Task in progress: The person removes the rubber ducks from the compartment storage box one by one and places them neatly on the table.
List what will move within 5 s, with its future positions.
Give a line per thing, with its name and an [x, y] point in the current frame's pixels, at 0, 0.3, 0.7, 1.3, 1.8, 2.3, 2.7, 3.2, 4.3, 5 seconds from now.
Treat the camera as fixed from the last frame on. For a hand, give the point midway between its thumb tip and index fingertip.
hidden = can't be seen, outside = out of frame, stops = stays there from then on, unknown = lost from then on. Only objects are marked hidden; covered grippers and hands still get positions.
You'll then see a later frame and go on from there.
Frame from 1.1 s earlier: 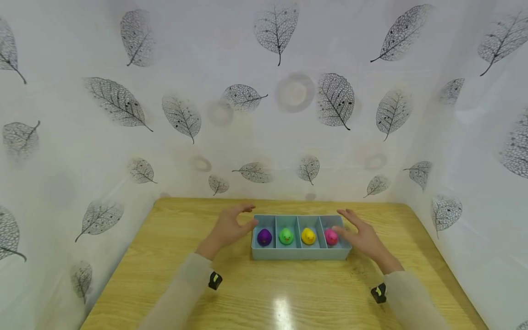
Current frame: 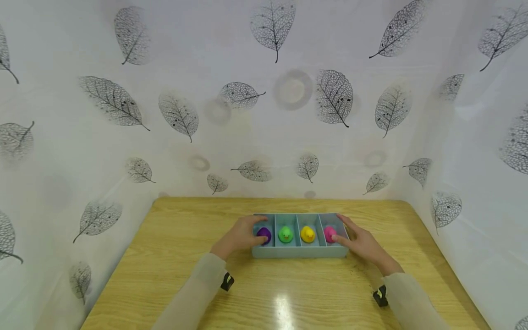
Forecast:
purple rubber duck: [264, 236] [264, 236] [264, 236] [264, 236] [265, 235] [265, 235] [266, 232] [265, 225] [241, 213] [229, 214]
left hand: [267, 230] [266, 233] [264, 234] [266, 236] [266, 237] [267, 238] [269, 235] [267, 228] [243, 213] [232, 214]

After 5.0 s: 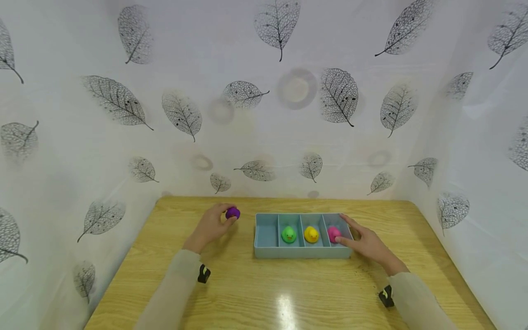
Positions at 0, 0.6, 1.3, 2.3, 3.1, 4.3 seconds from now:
left hand: [235, 214] [230, 213] [229, 215] [229, 216] [228, 216] [246, 205]

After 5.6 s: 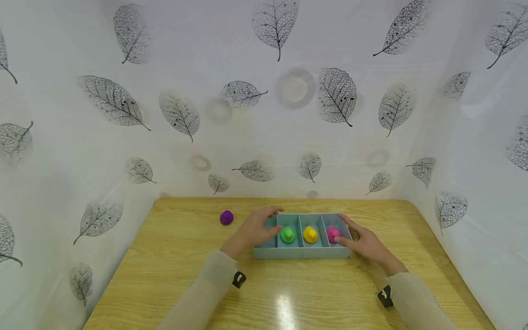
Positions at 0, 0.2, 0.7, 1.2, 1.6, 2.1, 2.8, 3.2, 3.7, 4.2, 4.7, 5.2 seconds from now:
left hand: [283, 220] [285, 222] [287, 227] [290, 231] [291, 233] [291, 233] [292, 236] [292, 238] [291, 237] [293, 238] [294, 237] [293, 233]

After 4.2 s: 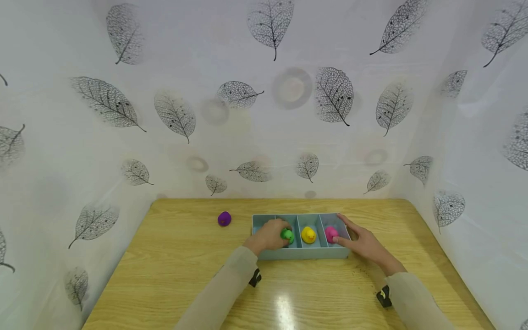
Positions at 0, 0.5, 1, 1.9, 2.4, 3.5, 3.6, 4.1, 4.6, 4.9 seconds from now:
green rubber duck: [287, 236] [288, 235] [287, 231] [270, 221] [261, 217] [227, 215] [226, 214] [219, 212] [214, 213] [212, 214]
left hand: [291, 239] [292, 237] [291, 233] [274, 223] [264, 218] [227, 214] [225, 214] [218, 212] [213, 212] [212, 213]

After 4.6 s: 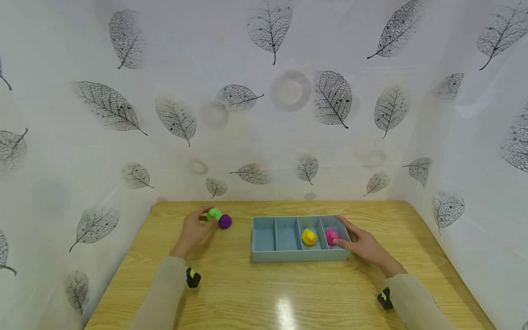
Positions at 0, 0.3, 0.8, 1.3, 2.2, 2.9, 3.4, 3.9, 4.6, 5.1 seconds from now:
left hand: [213, 215] [212, 216] [209, 217] [208, 219] [208, 220] [208, 219] [209, 214] [232, 203] [267, 210] [288, 220]

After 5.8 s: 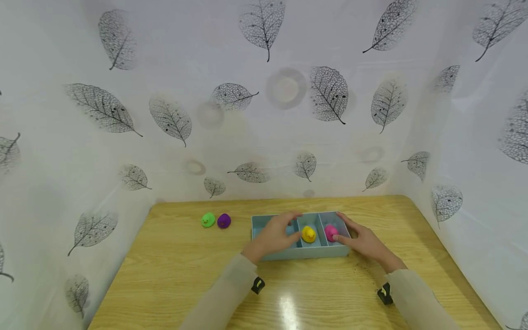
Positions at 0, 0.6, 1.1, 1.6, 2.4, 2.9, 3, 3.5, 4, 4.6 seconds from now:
left hand: [302, 225] [308, 227] [310, 230] [311, 232] [312, 234] [313, 236] [313, 236] [312, 236] [314, 234] [313, 228]

